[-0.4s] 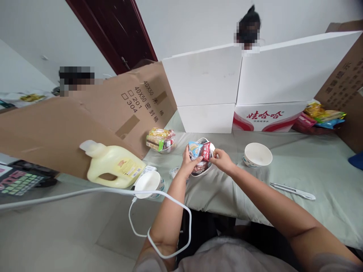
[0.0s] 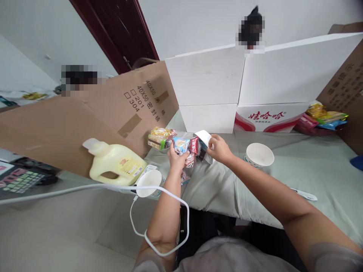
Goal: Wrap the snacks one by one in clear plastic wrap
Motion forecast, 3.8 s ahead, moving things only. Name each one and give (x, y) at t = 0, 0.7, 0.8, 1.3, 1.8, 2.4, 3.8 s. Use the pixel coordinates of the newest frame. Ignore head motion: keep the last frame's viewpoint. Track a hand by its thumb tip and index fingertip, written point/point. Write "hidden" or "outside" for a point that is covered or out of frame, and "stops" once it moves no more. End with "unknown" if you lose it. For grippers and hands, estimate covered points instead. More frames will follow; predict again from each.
white square bowl: (204, 141) (205, 139) (206, 139) (221, 146) (227, 145) (234, 142) (234, 142)
pair of white snack packets: hidden hidden hidden (205, 138) (216, 151) (206, 165) (203, 161)
clear plastic wrap sheet: hidden hidden hidden (208, 138) (219, 153) (207, 167) (204, 162)
right hand: (209, 150)/(209, 148) (211, 149)/(211, 147) (212, 149)/(212, 146) (234, 148)/(235, 147) unknown

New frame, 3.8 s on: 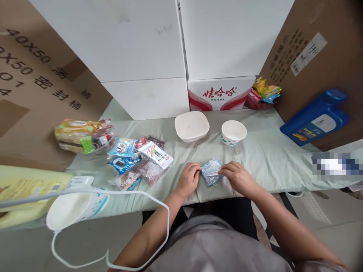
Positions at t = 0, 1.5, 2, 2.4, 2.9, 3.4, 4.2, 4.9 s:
small blue snack packet: (211, 172) (206, 163) (209, 163) (204, 161) (201, 134) (189, 128) stops
clear plastic wrap sheet: (212, 170) (191, 165) (200, 165) (203, 172) (210, 165) (203, 157) (207, 180) (203, 177)
left hand: (197, 171)/(203, 170) (182, 168)/(178, 163) (202, 174)/(202, 168) (196, 172)/(196, 170) (197, 173)/(197, 166) (195, 172)/(189, 162) (190, 198)/(189, 200) (193, 169)/(190, 166)
right hand: (228, 173)/(218, 172) (216, 168)/(211, 166) (215, 174)/(212, 162) (208, 168)/(203, 154) (206, 131)/(204, 129) (200, 170)/(198, 159) (223, 181)/(220, 176) (209, 177)/(210, 159)

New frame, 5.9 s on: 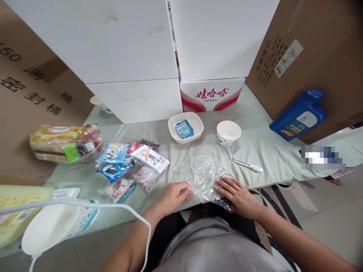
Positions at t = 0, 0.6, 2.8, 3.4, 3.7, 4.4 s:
clear plastic wrap sheet: (203, 177) (204, 171) (212, 181) (210, 184) stops
left hand: (191, 191)/(188, 197) (182, 173)/(179, 169) (185, 193)/(186, 179) (183, 180)/(183, 174) (180, 184)/(187, 180) (177, 184)/(185, 174)
right hand: (227, 208)/(215, 190) (227, 165)/(227, 160) (242, 168)/(239, 166) (239, 179)/(237, 174) (244, 181)/(234, 177) (238, 180)/(234, 174)

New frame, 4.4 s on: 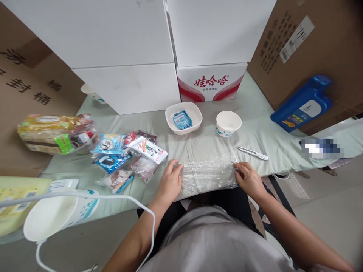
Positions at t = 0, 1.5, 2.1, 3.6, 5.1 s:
clear plastic wrap sheet: (208, 175) (210, 168) (210, 166) (212, 172) (207, 160)
left hand: (176, 174)/(183, 165) (181, 171)/(186, 171) (177, 181)/(184, 182) (218, 191)/(220, 176) (200, 161)/(202, 160)
right hand: (237, 171)/(233, 165) (241, 166)/(236, 165) (240, 174)/(234, 172) (241, 186)/(233, 184) (214, 164)/(211, 158)

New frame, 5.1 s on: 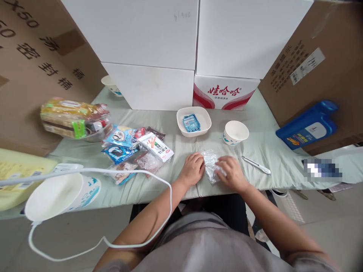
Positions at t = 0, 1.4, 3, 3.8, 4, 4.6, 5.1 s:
pair of white snack packets: (157, 147) (157, 147) (154, 143) (209, 151) stops
clear plastic wrap sheet: (210, 165) (210, 159) hidden (159, 178) stops
clear plastic wrap sheet: (158, 147) (158, 147) (154, 144) (211, 151) (206, 149) (213, 152) (217, 150)
white utility knife: (256, 165) (256, 165) (256, 165) (256, 165) (256, 165) (241, 156) (242, 159)
left hand: (204, 165)/(205, 164) (205, 165)/(207, 166) (200, 160)/(201, 159) (201, 158)/(195, 142) (206, 166)/(209, 151) (204, 167)/(212, 159) (198, 156)/(195, 147)
right hand: (217, 170)/(216, 163) (217, 151)/(215, 148) (171, 152)/(165, 146) (224, 156)/(222, 150) (214, 158)/(209, 151) (243, 159)/(240, 156) (245, 161)/(244, 157)

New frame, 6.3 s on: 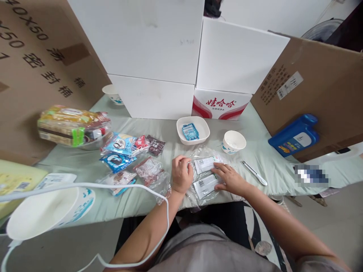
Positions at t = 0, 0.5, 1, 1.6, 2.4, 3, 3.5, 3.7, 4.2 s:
pair of white snack packets: (205, 175) (208, 174) (207, 175) (215, 148) (195, 129) stops
clear plastic wrap sheet: (205, 175) (207, 182) (204, 184) (209, 170) (207, 168) (214, 170) (213, 175) stops
left hand: (188, 164)/(191, 160) (198, 167)/(201, 159) (194, 167)/(199, 158) (196, 169)/(199, 162) (196, 169)/(199, 160) (207, 204)/(209, 194) (185, 187)/(186, 191) (187, 173)/(186, 177) (191, 171)/(187, 165)
right hand: (215, 187)/(211, 170) (212, 183)/(212, 180) (210, 187)/(208, 167) (215, 148)/(219, 145) (197, 156)/(196, 150) (229, 201)/(225, 184) (236, 199)/(232, 199) (241, 186)/(237, 183) (238, 176)/(246, 164)

